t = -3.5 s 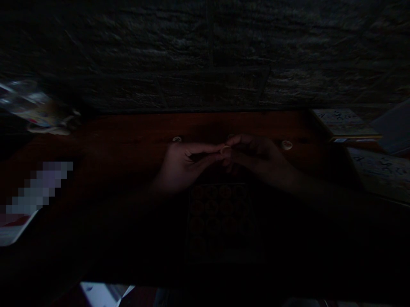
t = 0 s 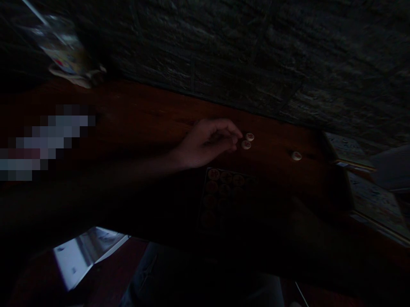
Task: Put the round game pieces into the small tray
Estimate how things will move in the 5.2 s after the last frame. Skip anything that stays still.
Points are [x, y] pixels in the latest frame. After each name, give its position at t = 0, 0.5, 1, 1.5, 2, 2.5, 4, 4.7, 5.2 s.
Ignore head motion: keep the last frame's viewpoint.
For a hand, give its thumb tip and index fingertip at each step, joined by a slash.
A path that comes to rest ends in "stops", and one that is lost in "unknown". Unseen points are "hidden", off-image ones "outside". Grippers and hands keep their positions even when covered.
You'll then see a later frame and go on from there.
round wooden game piece: [247, 145] [247, 145] [247, 145] [247, 145] [247, 145] [247, 145] [250, 152] [239, 149] [244, 150]
left hand: [240, 141]/[244, 141] [239, 141]/[243, 141] [234, 141]/[242, 142] [216, 102]/[219, 111] [202, 105]/[207, 110] [223, 137]/[225, 136] [238, 149]/[235, 152] [246, 153]/[243, 152] [244, 158]/[252, 133]

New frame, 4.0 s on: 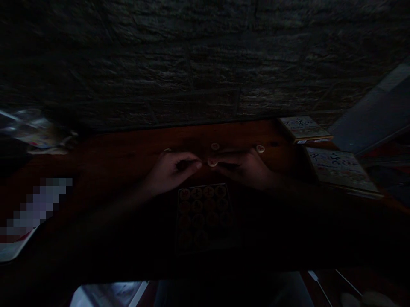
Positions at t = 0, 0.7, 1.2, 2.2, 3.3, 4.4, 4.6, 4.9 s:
round wooden game piece: [213, 162] [204, 163] [207, 163] [204, 161] [206, 159] stops
left hand: [201, 164]/[202, 166] [208, 165]/[209, 163] [209, 169]/[210, 145] [210, 164]/[209, 152] [211, 163]/[210, 157] stops
right hand: [214, 167]/[206, 167] [214, 165]/[204, 163] [208, 166]/[202, 161] [203, 168]/[202, 161] [202, 167]/[208, 162] [205, 158]/[206, 157] [206, 164]/[206, 156] [206, 167]/[206, 160]

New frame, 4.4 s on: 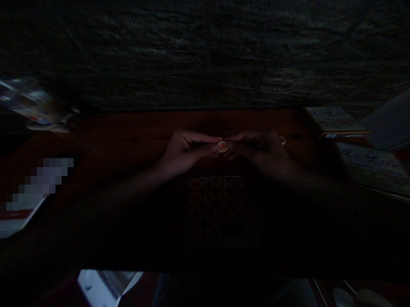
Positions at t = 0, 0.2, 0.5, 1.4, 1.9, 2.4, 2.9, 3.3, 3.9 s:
left hand: [226, 148]/[225, 140] [225, 148]/[224, 140] [227, 150]/[226, 142] [227, 158]/[220, 146] [227, 161]/[224, 144] [226, 152]/[227, 144] [228, 159]/[224, 148] [224, 152]/[223, 146] [227, 154]/[227, 156]
right hand: [224, 146]/[222, 145] [222, 153]/[222, 144] [221, 156]/[222, 148] [225, 158]/[219, 147] [224, 160]/[224, 150] [223, 159]/[227, 151] [221, 156]/[223, 152] [221, 151]/[222, 154] [221, 161]/[219, 150]

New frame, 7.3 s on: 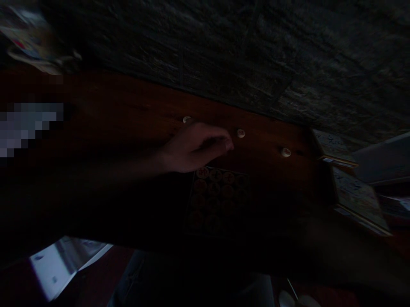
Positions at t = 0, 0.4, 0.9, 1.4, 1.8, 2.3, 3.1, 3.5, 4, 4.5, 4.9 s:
round wooden game piece: [241, 133] [241, 133] [233, 138] stops
left hand: [231, 145]/[233, 154] [221, 127]/[223, 135] [217, 131]/[219, 137] [230, 142]/[227, 138] [232, 148]/[231, 139] [232, 150]/[232, 142] [234, 152]/[237, 139] [236, 142]/[231, 138] [237, 144]/[234, 137] [235, 149]/[236, 137] [236, 141]/[232, 136]
right hand: [257, 265]/[257, 276] [263, 146]/[253, 149] [232, 138]/[233, 139] [231, 148]/[220, 142] [231, 142]/[230, 141] [229, 143]/[227, 149] [231, 143]/[231, 145] [232, 141]/[228, 148] [231, 145]/[230, 143] [233, 140]/[230, 144] [231, 146]/[227, 143]

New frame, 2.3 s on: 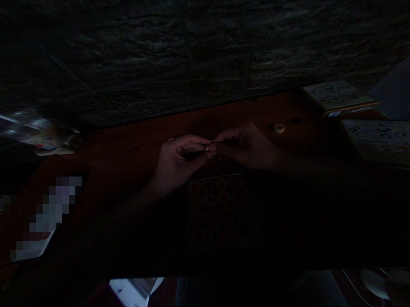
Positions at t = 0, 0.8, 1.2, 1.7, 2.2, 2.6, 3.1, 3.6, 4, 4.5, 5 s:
left hand: [216, 154]/[213, 147] [218, 155]/[216, 141] [214, 146]/[211, 143] [215, 149]/[213, 141] [217, 153]/[213, 140] [213, 146]/[211, 141] [218, 154]/[216, 141] [212, 146]/[209, 138] [214, 147]/[213, 140] [212, 144]/[214, 143] [207, 140]/[209, 133]
right hand: [206, 151]/[210, 155] [206, 152]/[213, 150] [205, 150]/[209, 155] [207, 153]/[211, 148] [206, 148]/[211, 150] [208, 154]/[208, 150] [206, 147]/[213, 150] [208, 153]/[206, 142] [210, 158]/[210, 148] [211, 154]/[203, 143] [210, 153]/[204, 147]

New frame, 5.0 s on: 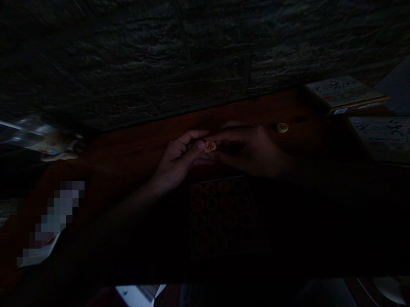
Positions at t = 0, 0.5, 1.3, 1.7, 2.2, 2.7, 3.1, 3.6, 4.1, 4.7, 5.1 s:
round wooden game piece: [209, 146] [212, 143] [212, 148] [210, 146] [211, 144] [211, 148] [210, 146] [217, 146] [237, 187] hidden hidden
left hand: [208, 142]/[210, 135] [214, 147]/[212, 138] [220, 156]/[217, 153] [216, 153]/[214, 148] [210, 142]/[216, 147] [211, 146]/[211, 135] [211, 148]/[207, 134] [204, 139]/[207, 138] [201, 139]/[205, 139] [202, 139]/[207, 142] [203, 139]/[208, 143]
right hand: [211, 156]/[205, 149] [211, 142]/[210, 148] [207, 150]/[213, 153] [209, 152]/[205, 141] [210, 151]/[206, 144] [212, 156]/[206, 149] [213, 154]/[210, 148] [216, 155]/[214, 149] [248, 200]/[238, 191] [255, 252]/[220, 260] unknown

